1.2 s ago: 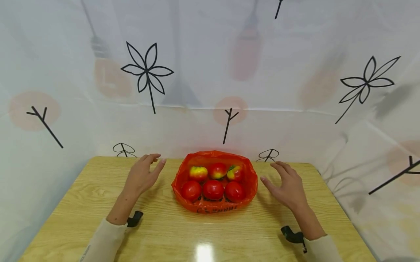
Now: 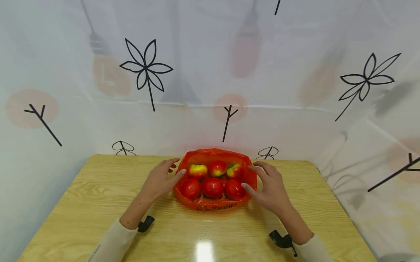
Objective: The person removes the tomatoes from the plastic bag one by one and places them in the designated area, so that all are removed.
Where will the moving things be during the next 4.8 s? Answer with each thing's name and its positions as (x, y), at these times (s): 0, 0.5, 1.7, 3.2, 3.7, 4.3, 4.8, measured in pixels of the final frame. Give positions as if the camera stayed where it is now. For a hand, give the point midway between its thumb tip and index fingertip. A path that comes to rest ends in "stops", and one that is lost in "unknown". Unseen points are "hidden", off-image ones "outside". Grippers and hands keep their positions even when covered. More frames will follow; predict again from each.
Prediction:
red tomato: (234, 188) (234, 188) (232, 188) (232, 184) (236, 179) (243, 173) (248, 169)
right hand: (253, 177) (244, 182) (233, 187) (233, 182) (237, 178) (244, 172) (250, 168)

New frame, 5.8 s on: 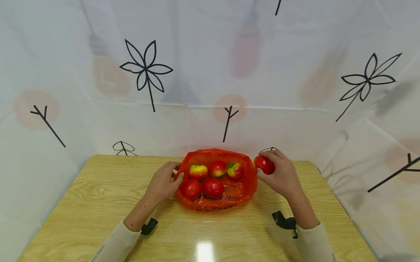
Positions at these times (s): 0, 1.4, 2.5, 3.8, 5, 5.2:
right hand: (266, 163) (270, 166) (270, 168) (263, 163) (238, 173) (235, 176)

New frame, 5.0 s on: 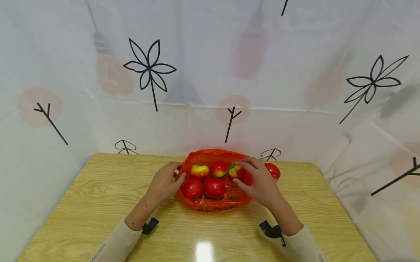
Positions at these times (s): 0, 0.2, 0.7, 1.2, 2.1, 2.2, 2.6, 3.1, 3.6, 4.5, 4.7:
yellow-red tomato with green stem: (236, 171) (236, 171) (236, 171) (235, 171) (233, 172) (233, 171) (233, 171) (233, 169) (234, 169) (248, 168) (252, 167)
right hand: (240, 174) (237, 177) (235, 176) (238, 172) (236, 173) (236, 173) (237, 173) (239, 171) (239, 170) (254, 170) (257, 169)

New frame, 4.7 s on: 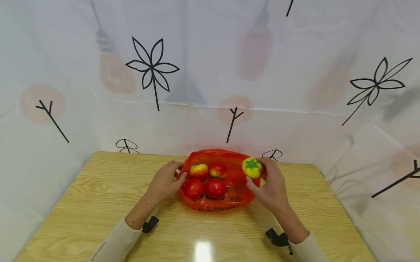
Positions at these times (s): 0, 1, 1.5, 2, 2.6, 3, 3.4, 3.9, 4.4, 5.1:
yellow-red tomato with green stem: (253, 168) (271, 170) (281, 169) (289, 170) (292, 171) stops
right hand: (259, 170) (278, 171) (288, 170) (296, 170) (300, 171) (299, 172) (300, 173) (300, 174) (299, 172) (292, 166)

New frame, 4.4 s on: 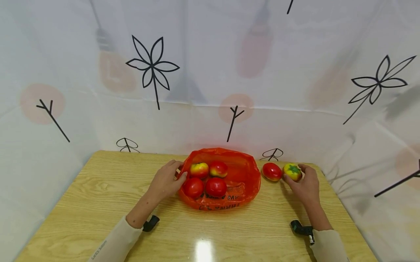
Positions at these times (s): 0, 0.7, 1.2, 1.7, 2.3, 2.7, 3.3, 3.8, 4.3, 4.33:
right hand: (300, 172) (292, 166) (281, 167) (268, 171) (250, 179) (241, 184) (231, 186) (223, 187) (219, 186) (219, 186)

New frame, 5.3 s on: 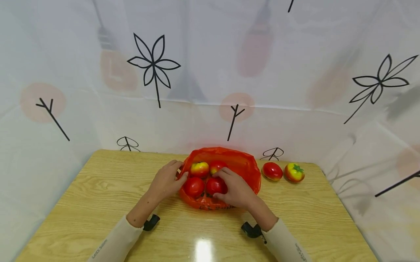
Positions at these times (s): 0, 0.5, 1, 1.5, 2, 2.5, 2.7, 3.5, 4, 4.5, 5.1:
red tomato: (217, 186) (219, 183) (227, 184) (235, 183) (245, 182) (255, 184) (260, 184) (271, 183) (275, 183) (277, 185) (275, 187)
right hand: (218, 188) (222, 184) (229, 184) (239, 183) (249, 183) (259, 183) (264, 184) (276, 185) (281, 184) (283, 185) (281, 189)

